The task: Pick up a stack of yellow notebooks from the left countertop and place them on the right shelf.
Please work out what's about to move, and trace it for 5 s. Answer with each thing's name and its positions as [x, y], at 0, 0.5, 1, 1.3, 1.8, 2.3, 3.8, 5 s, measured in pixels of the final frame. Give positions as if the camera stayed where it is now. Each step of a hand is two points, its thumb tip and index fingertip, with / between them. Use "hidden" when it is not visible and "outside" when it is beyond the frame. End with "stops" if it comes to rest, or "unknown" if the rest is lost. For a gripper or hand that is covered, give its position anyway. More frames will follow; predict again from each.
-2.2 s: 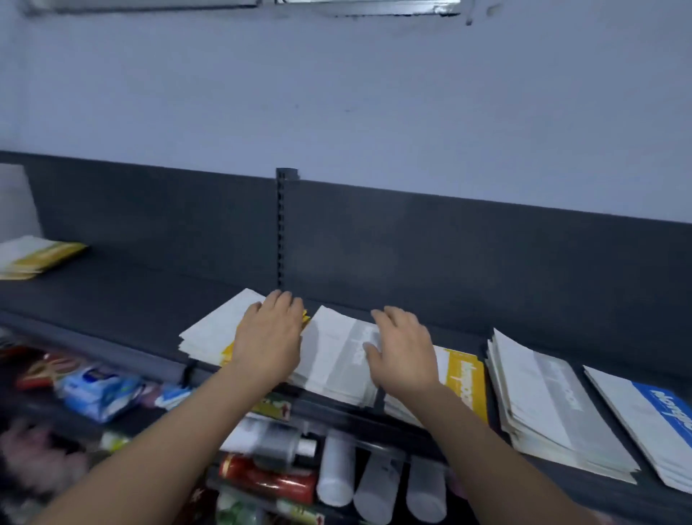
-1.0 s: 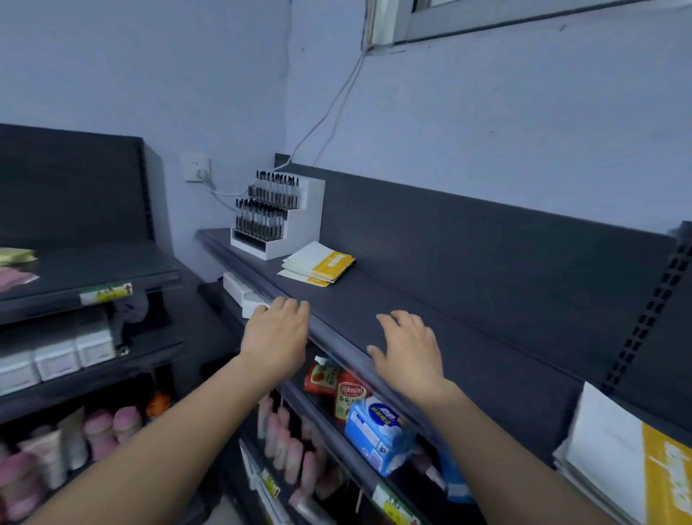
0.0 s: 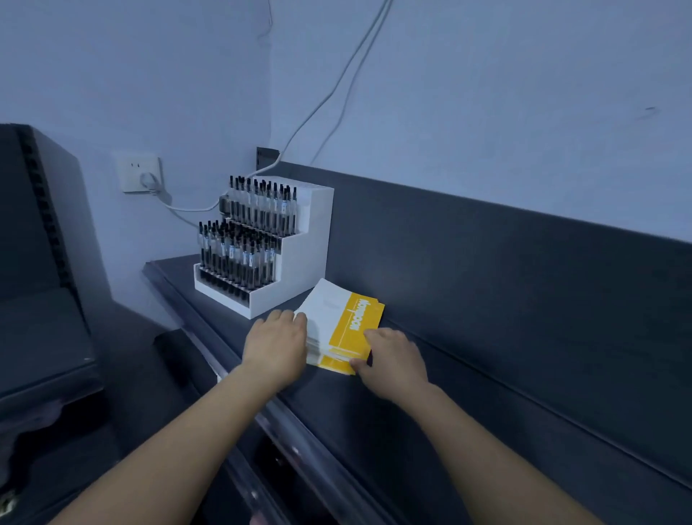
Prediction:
stack of yellow notebooks: [338, 319] [321, 310] [315, 313] [312, 317] [318, 326] [356, 348] outside outside
left hand: [303, 339]/[299, 321] [292, 304]/[280, 298] [285, 310]/[273, 310] [281, 311]/[271, 316] [283, 337]/[285, 341] [317, 376]/[315, 363] unknown
right hand: [350, 357]/[364, 338] [311, 357]/[329, 317] [305, 359]/[338, 310] [308, 351]/[325, 327] [327, 370]/[338, 342] [396, 395]/[404, 360] unknown

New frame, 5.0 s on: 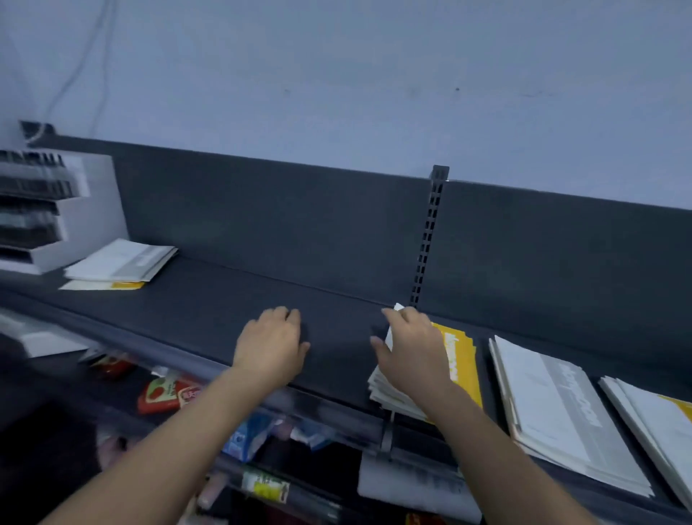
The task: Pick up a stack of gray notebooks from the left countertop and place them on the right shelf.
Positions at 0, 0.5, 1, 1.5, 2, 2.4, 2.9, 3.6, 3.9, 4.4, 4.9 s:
stack of gray notebooks: [122, 261] [122, 261] [122, 261] [122, 261] [127, 267] [118, 267] [103, 268] [100, 250] [116, 252] [168, 254] [247, 283]
left hand: [311, 335]/[297, 312] [156, 322]/[145, 297] [57, 294]/[50, 281] [72, 270]/[64, 262] [90, 259]/[79, 260] [82, 254]/[72, 257] [66, 260]/[59, 262] [59, 259]/[62, 254] [76, 264]/[81, 253] [134, 266]/[135, 247] [203, 295]/[210, 270]
right hand: [372, 340]/[384, 317] [213, 318]/[222, 288] [119, 295]/[134, 270] [118, 276]/[139, 273] [102, 284]/[122, 263] [80, 279]/[125, 255] [72, 279]/[106, 261] [98, 252]/[117, 254] [108, 258]/[126, 241] [167, 272]/[172, 245] [260, 309]/[269, 277]

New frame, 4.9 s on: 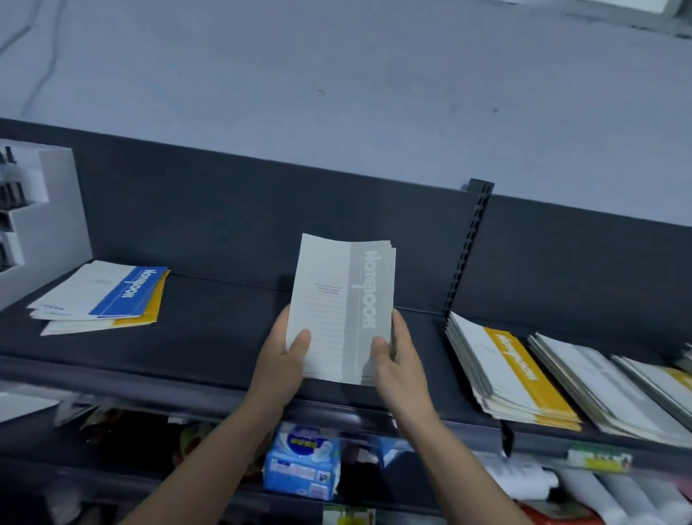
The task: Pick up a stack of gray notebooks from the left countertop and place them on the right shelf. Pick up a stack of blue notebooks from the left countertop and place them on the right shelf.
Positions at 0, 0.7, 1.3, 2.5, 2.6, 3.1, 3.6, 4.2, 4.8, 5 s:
stack of gray notebooks: [342, 310] [487, 335] [620, 367] [604, 380] stops
stack of blue notebooks: [103, 290] [103, 290] [103, 290] [103, 290] [103, 290] [103, 290] [103, 290] [103, 290] [116, 297] [104, 298]
left hand: [305, 329]/[311, 300] [453, 348]/[459, 320] [593, 373]/[575, 347] [585, 366]/[557, 349] [563, 364]/[539, 342] [387, 421]/[365, 378] [162, 410]/[153, 362] [62, 351]/[50, 320] [51, 307]/[45, 305] [45, 290]/[33, 295]
right hand: [378, 339]/[378, 302] [534, 373]/[526, 339] [689, 393]/[674, 376] [634, 378]/[626, 355] [611, 370]/[604, 344] [457, 376]/[446, 327] [269, 376]/[267, 324] [157, 335]/[162, 300] [100, 320]/[125, 294] [91, 319]/[106, 291]

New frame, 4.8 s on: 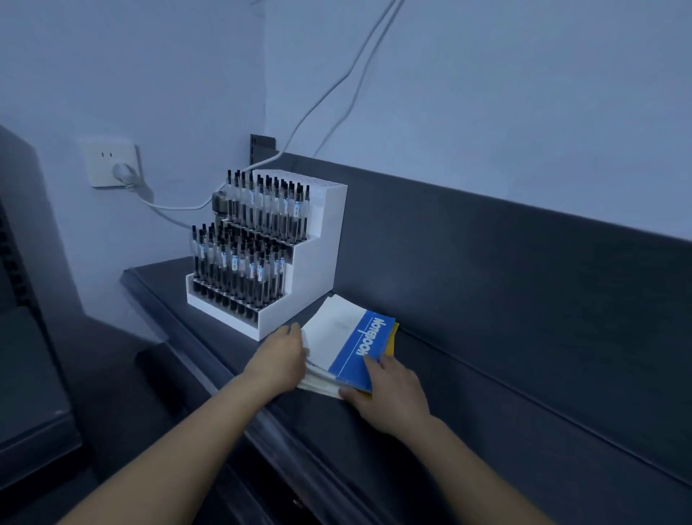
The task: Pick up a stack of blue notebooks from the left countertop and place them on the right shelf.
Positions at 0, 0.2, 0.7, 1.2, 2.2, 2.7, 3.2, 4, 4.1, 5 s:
stack of blue notebooks: [346, 339] [336, 336] [327, 336] [340, 335] [443, 414] outside outside hidden hidden hidden
left hand: [303, 348]/[298, 342] [301, 326]/[291, 325] [299, 338]/[295, 326] [303, 343]/[303, 336] [397, 470]/[407, 448] outside unknown
right hand: [341, 383]/[363, 351] [332, 377]/[347, 342] [327, 378]/[356, 335] [334, 359]/[350, 351] outside/[534, 495] outside unknown

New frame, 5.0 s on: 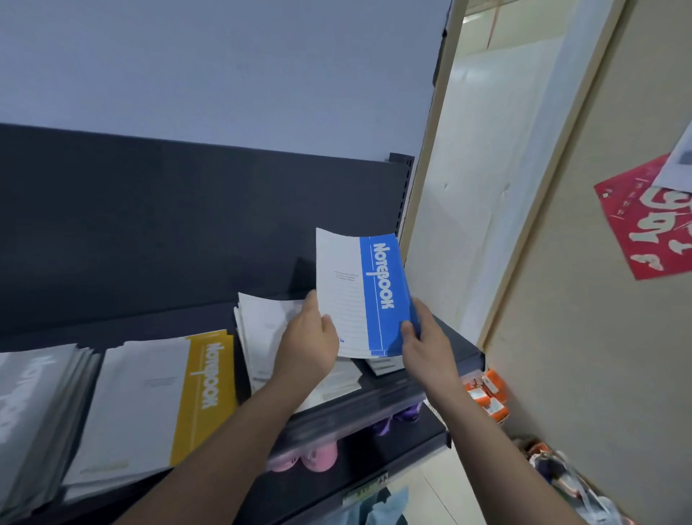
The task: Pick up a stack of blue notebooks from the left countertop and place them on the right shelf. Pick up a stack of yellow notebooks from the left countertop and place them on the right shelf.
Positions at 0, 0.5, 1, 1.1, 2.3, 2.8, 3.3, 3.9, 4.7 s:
stack of blue notebooks: [363, 294] [377, 316] [371, 327] [373, 327] hidden hidden hidden hidden hidden
left hand: [321, 311]/[329, 294] [370, 327]/[347, 301] [370, 343]/[356, 343] [370, 336]/[356, 337] unknown
right hand: [407, 317]/[402, 292] [420, 323]/[415, 311] [417, 329]/[417, 330] [417, 328]/[414, 321] outside unknown

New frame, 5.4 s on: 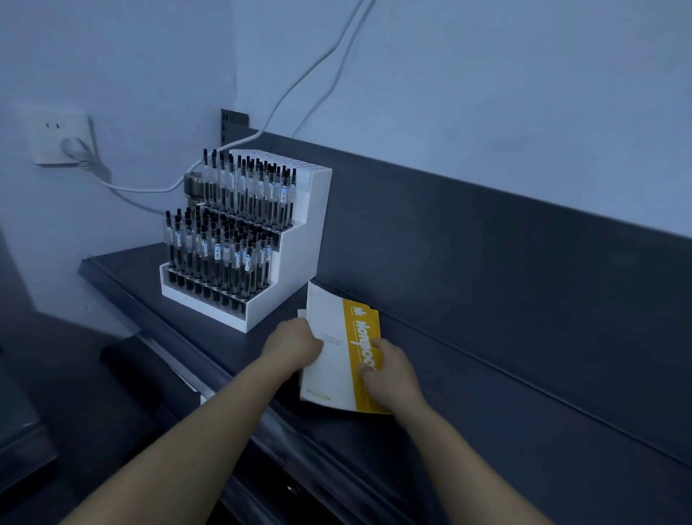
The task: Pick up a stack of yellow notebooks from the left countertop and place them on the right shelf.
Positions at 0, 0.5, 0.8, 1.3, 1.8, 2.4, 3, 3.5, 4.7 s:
stack of yellow notebooks: [342, 352] [352, 363] [372, 354] [544, 420] outside outside outside hidden hidden
left hand: [314, 337]/[313, 340] [319, 351]/[326, 349] [335, 347]/[344, 337] [496, 406]/[506, 395] outside outside outside unknown
right hand: [364, 359]/[372, 333] [373, 374]/[383, 346] [404, 371]/[436, 362] [613, 460]/[608, 440] outside outside unknown

